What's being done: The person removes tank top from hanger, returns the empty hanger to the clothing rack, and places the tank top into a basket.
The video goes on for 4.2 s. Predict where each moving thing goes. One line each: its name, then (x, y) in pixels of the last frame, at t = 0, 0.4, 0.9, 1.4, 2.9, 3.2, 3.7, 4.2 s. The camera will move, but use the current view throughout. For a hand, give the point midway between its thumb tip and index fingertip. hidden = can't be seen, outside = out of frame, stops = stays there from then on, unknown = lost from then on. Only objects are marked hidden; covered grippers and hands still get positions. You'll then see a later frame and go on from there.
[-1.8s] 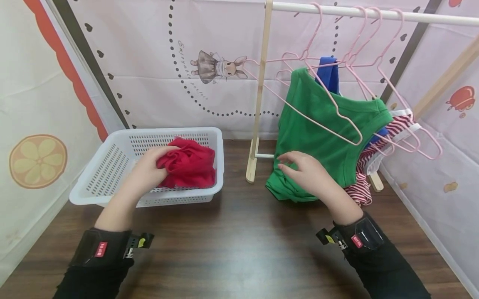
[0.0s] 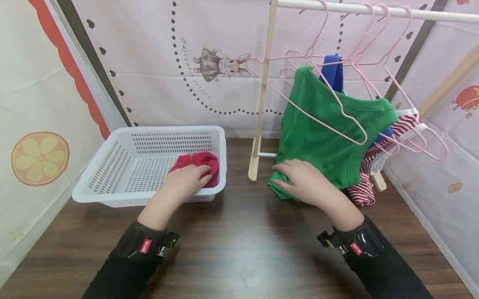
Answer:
pink wire hanger: (351, 63) (351, 63) (351, 63) (351, 63) (353, 63) (353, 61) (358, 56) (365, 55)
left hand: (202, 176) (205, 172) (205, 149) (210, 142) (228, 150) (226, 151) stops
right hand: (263, 175) (264, 177) (281, 168) (337, 136) (381, 116) (383, 114) (388, 110) (398, 115)

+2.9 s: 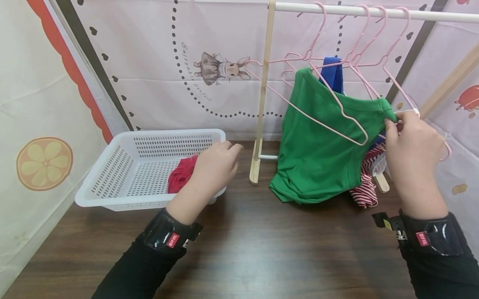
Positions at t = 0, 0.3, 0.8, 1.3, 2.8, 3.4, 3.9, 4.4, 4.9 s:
green tank top: (325, 141) (325, 141) (328, 140) (330, 140) (338, 138) (348, 141) (353, 141) (355, 138) (338, 140)
pink wire hanger: (352, 64) (352, 62) (357, 57) (364, 56) (396, 59) (421, 71) (435, 78) (448, 75) (419, 67)
left hand: (229, 152) (227, 154) (224, 154) (225, 155) (221, 156) (223, 160) (226, 160) (229, 158) (210, 143)
right hand: (381, 117) (383, 115) (389, 111) (398, 115) (412, 131) (419, 151) (419, 159) (420, 158) (407, 152)

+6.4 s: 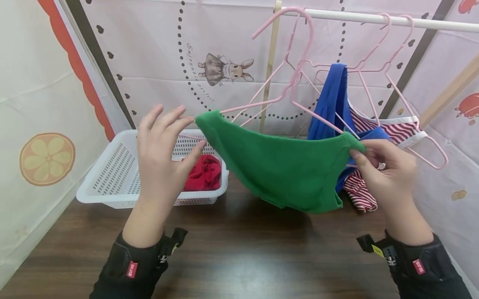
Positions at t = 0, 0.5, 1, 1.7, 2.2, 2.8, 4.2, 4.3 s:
green tank top: (288, 168) (273, 172) (267, 173) (264, 176) (264, 176) (263, 176) (268, 177) (268, 176)
pink wire hanger: (288, 96) (262, 109) (258, 111) (279, 120) (289, 120) (300, 123) (318, 128) (320, 127)
left hand: (190, 128) (186, 135) (182, 144) (191, 145) (197, 142) (200, 145) (189, 152) (188, 150)
right hand: (345, 146) (333, 148) (324, 146) (304, 138) (298, 134) (306, 139) (323, 143) (326, 143)

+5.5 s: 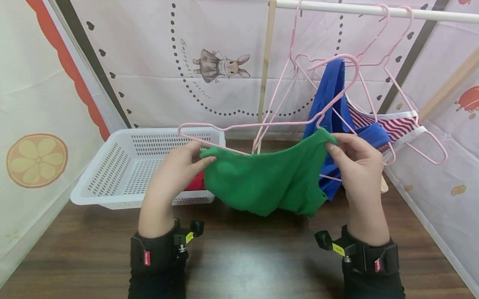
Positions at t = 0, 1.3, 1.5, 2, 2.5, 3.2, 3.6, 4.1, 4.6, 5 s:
green tank top: (269, 179) (279, 191) (279, 192) (278, 192) (279, 193) (280, 193) (280, 192) (280, 193) (270, 201) (270, 201)
pink wire hanger: (316, 120) (297, 130) (294, 132) (290, 132) (267, 122) (244, 111) (228, 108) (214, 101) (215, 98) (233, 107)
left hand: (205, 154) (200, 152) (195, 153) (185, 152) (165, 147) (138, 144) (122, 144) (111, 144) (111, 143) (126, 143)
right hand: (320, 139) (303, 145) (301, 146) (296, 146) (301, 146) (308, 143) (311, 140) (312, 141) (309, 139) (305, 140)

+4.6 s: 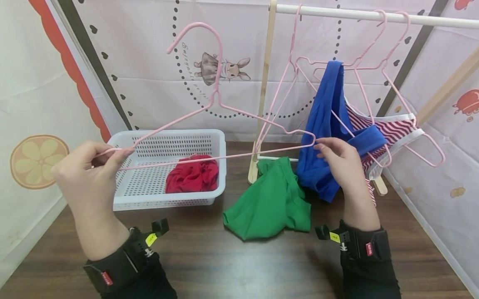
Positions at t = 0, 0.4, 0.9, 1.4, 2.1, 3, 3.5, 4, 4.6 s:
pink wire hanger: (216, 100) (234, 109) (248, 114) (251, 111) (274, 119) (385, 62) (426, 59) (418, 63) (386, 54)
left hand: (113, 144) (128, 143) (134, 146) (137, 144) (144, 152) (158, 141) (184, 153) (192, 157) (198, 157)
right hand: (308, 141) (305, 141) (303, 155) (313, 159) (332, 164) (381, 164) (403, 169) (404, 165) (383, 150)

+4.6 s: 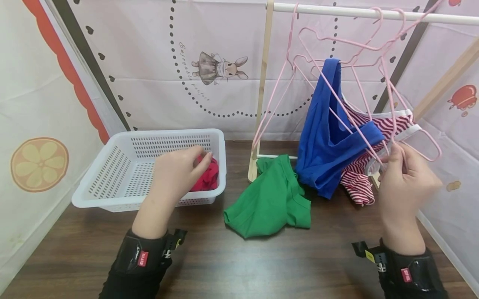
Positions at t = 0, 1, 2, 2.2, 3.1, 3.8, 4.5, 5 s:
pink wire hanger: (382, 51) (336, 52) (331, 59) (329, 60) (326, 62) stops
left hand: (198, 156) (204, 159) (204, 161) (204, 162) (205, 162) (208, 163) (233, 176) (255, 189)
right hand: (381, 146) (353, 121) (345, 124) (343, 125) (337, 124) (310, 137) (277, 173) (280, 177)

